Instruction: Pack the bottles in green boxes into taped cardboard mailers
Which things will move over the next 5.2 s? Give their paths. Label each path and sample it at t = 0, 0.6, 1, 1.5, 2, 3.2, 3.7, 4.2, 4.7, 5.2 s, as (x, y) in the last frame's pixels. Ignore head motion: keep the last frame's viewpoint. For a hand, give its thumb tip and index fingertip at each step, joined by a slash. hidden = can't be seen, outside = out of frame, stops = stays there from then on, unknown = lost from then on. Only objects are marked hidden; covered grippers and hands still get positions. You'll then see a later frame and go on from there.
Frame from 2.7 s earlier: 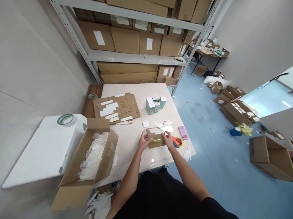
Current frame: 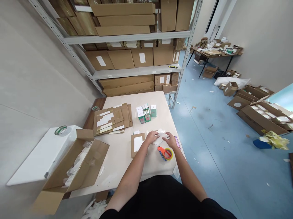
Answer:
white adhesive label: (161, 137) (164, 132) (165, 132) (166, 134) (177, 130) (146, 128) (148, 129) (148, 129) (152, 136) (155, 135)
left hand: (159, 137)/(160, 137) (155, 139)/(158, 138) (158, 136)/(159, 136) (158, 136)/(158, 136) (156, 133)/(157, 133) (146, 133)/(146, 133) (148, 134)/(147, 132) (147, 135)/(146, 131) (153, 136)/(153, 133) (153, 136)/(155, 134)
right hand: (164, 138)/(165, 135) (166, 133)/(165, 133) (167, 132)/(168, 132) (171, 131)/(172, 132) (182, 129)/(182, 130) (155, 137)/(154, 136) (155, 136)/(155, 136) (155, 137)/(155, 138) (156, 137)/(156, 138) (158, 138)/(158, 139)

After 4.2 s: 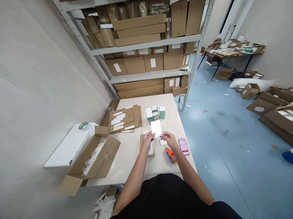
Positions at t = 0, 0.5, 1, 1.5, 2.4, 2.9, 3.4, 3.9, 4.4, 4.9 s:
white adhesive label: (156, 128) (160, 135) (162, 134) (158, 135) (107, 164) outside outside outside outside (74, 181)
left hand: (155, 133)/(154, 130) (161, 135)/(160, 132) (161, 134)/(162, 133) (156, 136)/(158, 135) (102, 165)/(108, 163) outside outside outside outside (86, 185)/(84, 193)
right hand: (162, 135)/(162, 137) (163, 135)/(163, 136) (165, 136)/(165, 138) (161, 138)/(161, 140) (111, 162)/(115, 162) (64, 194)/(71, 193) outside outside outside (81, 186)/(84, 187)

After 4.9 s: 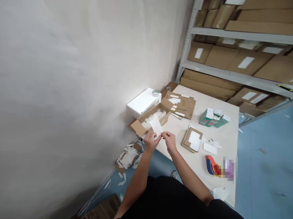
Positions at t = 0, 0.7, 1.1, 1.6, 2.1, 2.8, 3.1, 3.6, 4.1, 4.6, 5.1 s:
small taped cardboard mailer: (193, 139) (193, 139) (193, 139) (193, 139) (193, 139) (188, 134) (187, 133) (183, 135) (181, 132) (138, 155) outside
white adhesive label: (156, 126) (199, 129) (195, 133) (192, 138) (191, 139) (188, 136) (184, 133) hidden hidden hidden hidden
left hand: (161, 135)/(157, 138) (195, 134)/(190, 134) (191, 137)/(188, 137) (186, 139)/(185, 140) (185, 140)/(185, 139) (185, 137)/(185, 132) (184, 137)/(183, 133) (183, 141)/(181, 134) (184, 145)/(177, 135) (143, 182)/(131, 169) outside
right hand: (162, 133)/(161, 135) (204, 137)/(201, 137) (196, 140)/(194, 141) (192, 144)/(194, 146) (191, 145)/(194, 147) (193, 141)/(192, 141) (190, 138)/(194, 139) (188, 141)/(189, 136) (192, 144)/(191, 135) (151, 172)/(148, 157) outside

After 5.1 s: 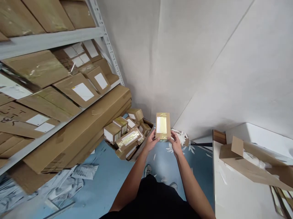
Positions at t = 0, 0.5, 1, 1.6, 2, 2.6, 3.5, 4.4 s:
small taped cardboard mailer: (163, 126) (142, 125) (131, 117) (130, 116) (130, 116) (130, 116) hidden hidden
left hand: (159, 138)/(156, 129) (144, 130)/(136, 127) (133, 114)/(123, 113) (133, 113)/(127, 110) (140, 117)/(138, 112) (180, 132)/(179, 126) outside outside
right hand: (168, 138)/(169, 131) (148, 124)/(147, 121) (138, 112)/(137, 109) (136, 110)/(137, 107) (147, 118)/(151, 114) (188, 145)/(193, 140) outside outside

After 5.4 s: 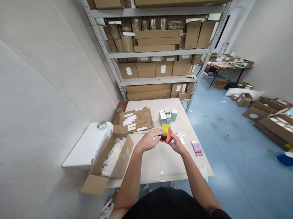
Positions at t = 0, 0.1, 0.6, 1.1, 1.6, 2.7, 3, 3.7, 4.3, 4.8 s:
orange and blue tape dispenser: (165, 134) (167, 132) (170, 133) (149, 139) (118, 140) (84, 149) stops
left hand: (160, 137)/(166, 133) (162, 136)/(168, 134) (169, 137)/(170, 138) (141, 137)/(141, 133) (94, 150)/(88, 142) unknown
right hand: (166, 141)/(165, 136) (168, 139)/(166, 134) (166, 142)/(167, 137) (149, 145)/(149, 136) (118, 146)/(120, 142) (104, 140)/(103, 135) (133, 132)/(133, 127) (167, 125)/(167, 121) (165, 124)/(165, 119) (164, 123)/(164, 121)

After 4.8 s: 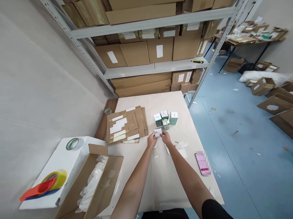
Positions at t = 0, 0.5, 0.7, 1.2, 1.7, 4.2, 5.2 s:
green and white bottle box: (158, 133) (153, 150) (152, 161) (154, 169) stops
left hand: (157, 137)/(157, 131) (148, 156)/(149, 150) (144, 166)/(146, 161) (150, 177)/(150, 165) (146, 183)/(150, 176) (151, 169)/(151, 163) (154, 185)/(149, 165)
right hand: (161, 134)/(161, 129) (155, 152)/(157, 147) (154, 162)/(156, 156) (158, 172)/(159, 171) (155, 171)/(156, 163) unknown

